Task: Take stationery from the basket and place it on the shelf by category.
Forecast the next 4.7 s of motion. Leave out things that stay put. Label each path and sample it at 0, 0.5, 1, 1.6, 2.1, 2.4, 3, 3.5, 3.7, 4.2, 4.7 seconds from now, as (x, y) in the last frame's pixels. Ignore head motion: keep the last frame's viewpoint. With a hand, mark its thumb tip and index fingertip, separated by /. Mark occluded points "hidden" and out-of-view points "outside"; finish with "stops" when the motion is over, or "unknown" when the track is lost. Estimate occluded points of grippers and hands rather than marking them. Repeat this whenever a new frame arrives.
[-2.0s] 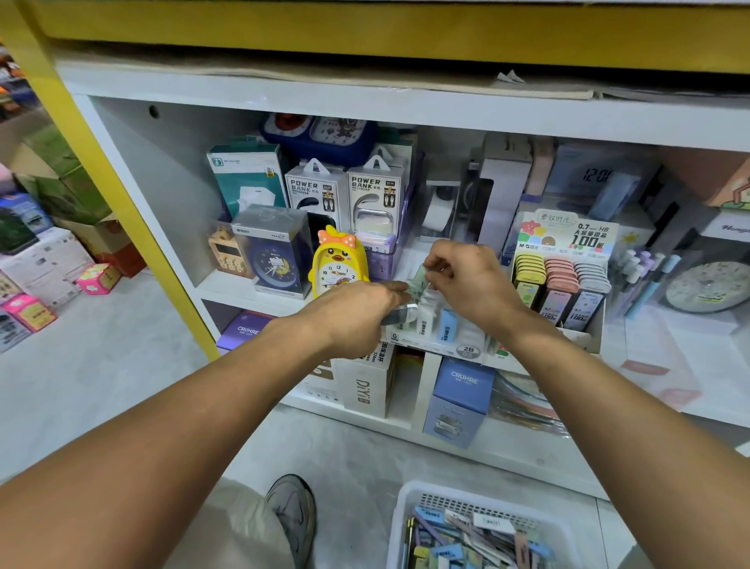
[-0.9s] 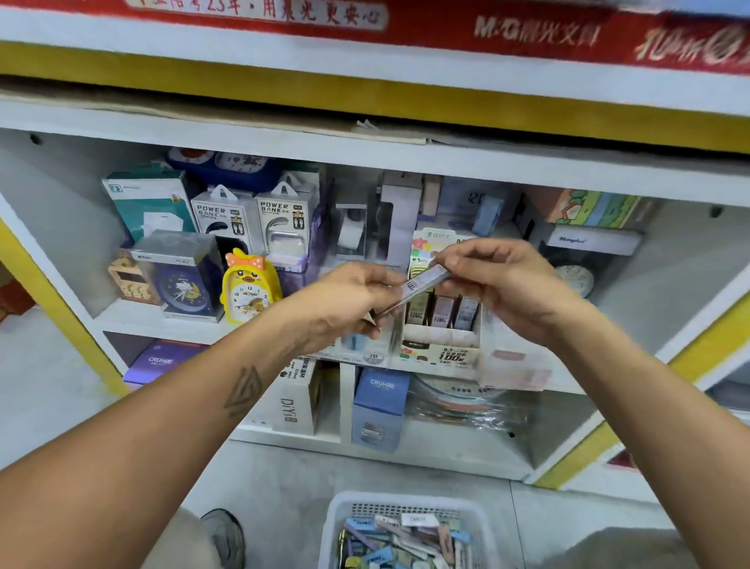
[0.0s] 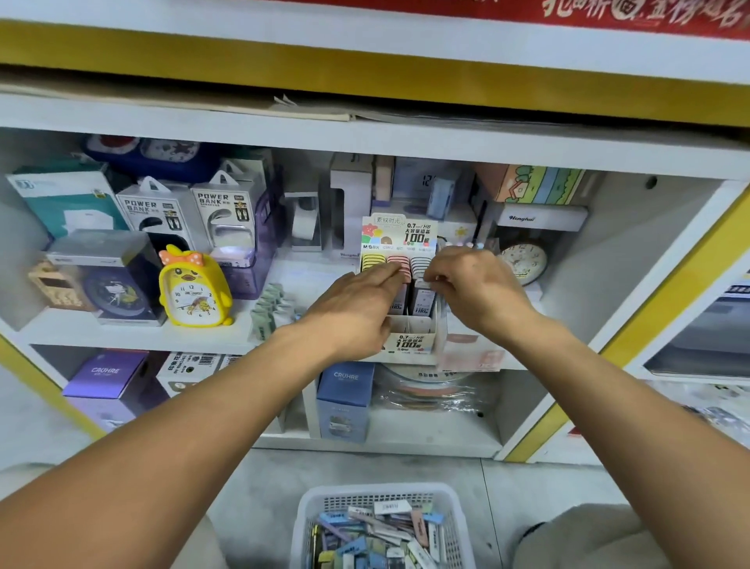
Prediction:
gray pencil lead box: hidden outside outside outside outside outside (393, 564) (407, 568) (405, 564) (397, 548) (414, 537)
bunch of pens and lead cases: hidden hidden hidden outside outside outside outside outside outside outside (371, 562)
left hand: (390, 315)/(404, 263) (375, 389)/(386, 385) outside outside/(368, 550) outside/(371, 554) outside outside/(368, 564) outside outside outside/(389, 555) outside/(393, 526)
right hand: (438, 274)/(429, 272) (424, 385)/(400, 384) outside/(426, 564) outside outside outside outside outside outside (388, 559)/(385, 559) (419, 565)/(416, 565)

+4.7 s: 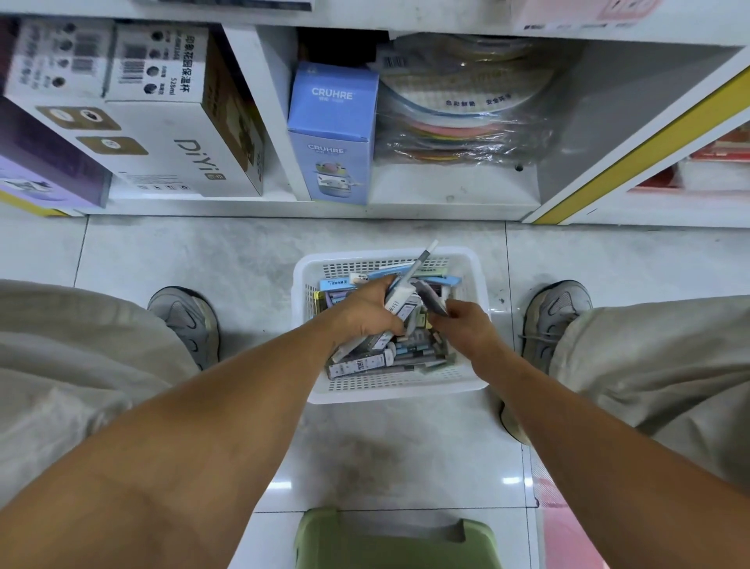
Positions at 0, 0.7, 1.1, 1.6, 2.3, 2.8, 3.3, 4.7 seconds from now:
gray pencil lead box: (431, 298) (405, 340) (382, 337) (422, 290) hidden hidden hidden hidden
bunch of pens and lead cases: (381, 319) (369, 313) (347, 312) (348, 266) hidden outside outside outside
slim white lead case: (398, 298) (368, 279) (346, 280) (355, 214) hidden hidden hidden hidden
pastel mechanical pencil: (416, 265) (390, 248) (363, 249) (397, 178) hidden hidden hidden outside
left hand: (403, 334)/(404, 288) (386, 325)/(387, 299) (366, 326)/(371, 304) (372, 287)/(375, 253) outside outside outside outside
right hand: (431, 320)/(429, 320) (429, 325)/(430, 315) (389, 328)/(385, 316) (434, 271)/(416, 248) unknown

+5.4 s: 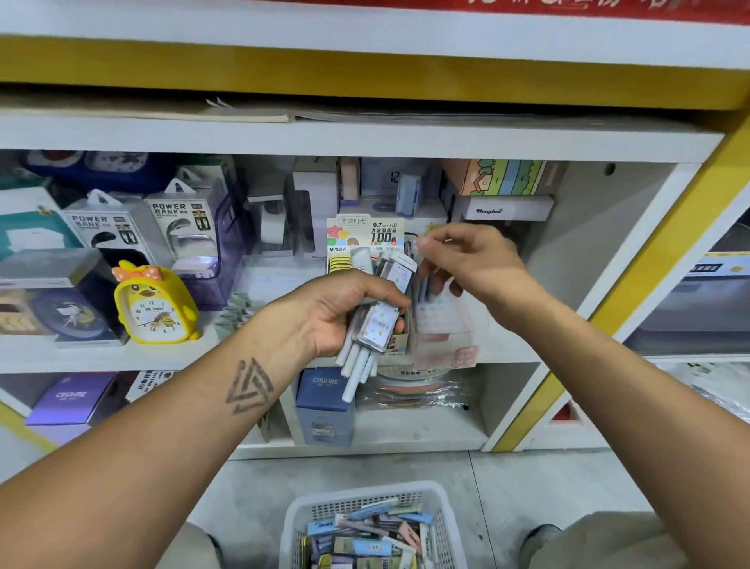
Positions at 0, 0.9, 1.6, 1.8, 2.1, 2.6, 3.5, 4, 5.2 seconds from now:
bunch of pens and lead cases: (375, 317) (330, 303) (350, 314) (335, 301) (333, 304) (331, 305) (347, 315) (342, 317) (348, 338)
gray pencil lead box: hidden hidden hidden (393, 310) (392, 313) (392, 291) (391, 311) hidden hidden
gray pencil lead box: hidden hidden hidden (342, 291) (341, 293) (339, 294) (359, 304) (388, 282) hidden
slim white lead case: (362, 260) (303, 250) (333, 258) (308, 249) (308, 250) (307, 250) (331, 261) (324, 254) (385, 258)
left hand: (406, 315)/(407, 303) (368, 278)/(363, 282) (390, 288)/(388, 289) (371, 279)/(365, 279) (370, 280)/(365, 281) (370, 280)/(366, 279) (388, 291)/(383, 286) (386, 275)/(384, 282) (409, 325)/(401, 316)
right hand: (418, 246)/(417, 253) (403, 280)/(398, 268) (392, 260)/(392, 262) (402, 284)/(409, 277) (394, 295)/(404, 287) (401, 264)/(399, 253) (392, 257)/(388, 263) (419, 251)/(414, 256) (383, 241)/(385, 243)

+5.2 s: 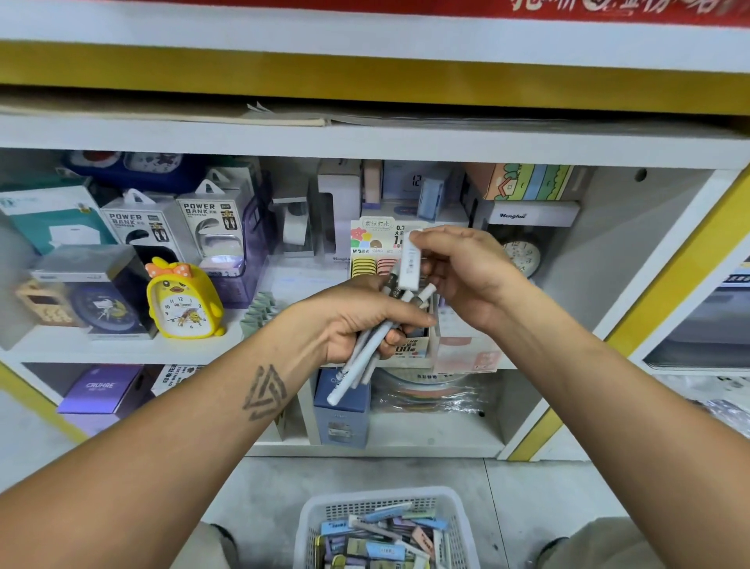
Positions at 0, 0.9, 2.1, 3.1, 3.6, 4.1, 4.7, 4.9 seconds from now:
bunch of pens and lead cases: (373, 338) (212, 314) (198, 323) (337, 315) (387, 318) (385, 312) stops
slim white lead case: (410, 260) (286, 296) (279, 307) hidden hidden hidden hidden hidden
slim green lead case: hidden hidden hidden (363, 290) (408, 292) (400, 288) hidden hidden
pastel mechanical pencil: hidden hidden hidden (411, 268) (464, 275) (456, 275) (467, 275) (463, 278)
pastel mechanical pencil: hidden hidden hidden (348, 335) (399, 336) (398, 330) stops
left hand: (433, 327)/(426, 318) (252, 287)/(232, 289) (241, 295)/(221, 301) (382, 282)/(381, 293) (420, 285)/(414, 289) (411, 277)/(408, 285) stops
right hand: (408, 243)/(410, 245) (311, 294)/(301, 276) (291, 298)/(277, 299) (449, 217)/(439, 217) (471, 247)/(476, 247) (467, 253)/(471, 251) (484, 246)/(485, 248) (481, 250)/(483, 251)

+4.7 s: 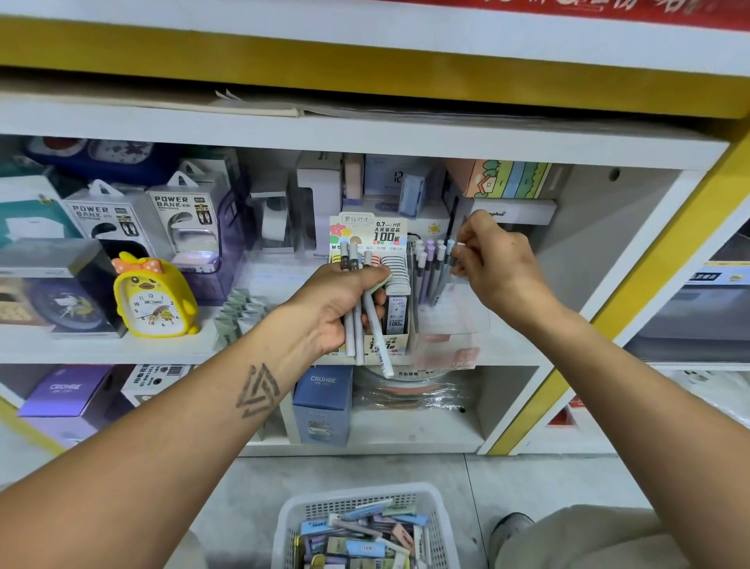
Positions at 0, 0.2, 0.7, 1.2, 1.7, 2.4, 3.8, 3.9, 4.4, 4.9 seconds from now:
bunch of pens and lead cases: (361, 309) (361, 309) (360, 307) (345, 294) (338, 287) (360, 298) (258, 284) (246, 279) (194, 293) (161, 315)
slim green lead case: hidden hidden hidden hidden (352, 257) (377, 277) (317, 275) (310, 279) (283, 277) (244, 284)
pastel mechanical pencil: (376, 326) (376, 326) (378, 327) (370, 318) (392, 301) (434, 277) hidden hidden hidden hidden
left hand: (390, 273)/(387, 280) (390, 273)/(387, 281) (387, 269)/(384, 277) (373, 248)/(373, 264) (357, 228)/(363, 250) (388, 251)/(382, 270) (298, 263)/(292, 263) (289, 263)/(280, 262) (225, 257)/(223, 269) (196, 275)/(193, 284)
right hand: (462, 243)/(464, 245) (460, 247)/(461, 248) (466, 243)/(449, 236) (360, 310)/(375, 289) (398, 310)/(380, 229) (440, 259)/(442, 256) (333, 293)/(335, 277) (322, 305)/(321, 279) (279, 267)/(276, 245) (257, 266)/(254, 262)

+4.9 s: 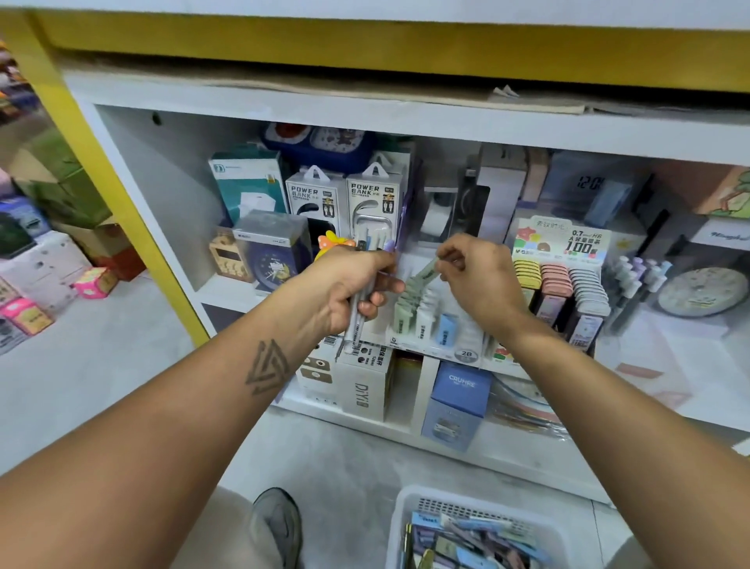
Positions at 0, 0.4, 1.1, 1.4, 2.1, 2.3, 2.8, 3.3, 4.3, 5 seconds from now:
bunch of pens and lead cases: (362, 293) (362, 295) (374, 294) (413, 302) (510, 310) (536, 316) (555, 328) (549, 321) (397, 301) (403, 306)
slim blue lead case: hidden hidden hidden hidden (530, 287) (556, 297) (578, 315) (584, 312) (487, 276) (454, 312)
pastel mechanical pencil: hidden hidden hidden (422, 303) (636, 289) (674, 293) (654, 309) (630, 315) hidden hidden
left hand: (395, 262)/(393, 270) (399, 265)/(395, 275) (413, 280)/(414, 281) (463, 282)/(467, 282) (556, 289)/(561, 297) (585, 292)/(592, 308) (597, 316)/(595, 319) (596, 308)/(598, 307) (422, 279)/(425, 275) (424, 290)/(434, 281)
right hand: (440, 260)/(437, 256) (432, 265)/(428, 273) (427, 259)/(409, 252) (451, 253)/(444, 249) (683, 234)/(681, 223) (713, 258)/(709, 245) (675, 284)/(675, 276) (647, 296)/(634, 296) (506, 266)/(497, 254) (460, 303)/(455, 298)

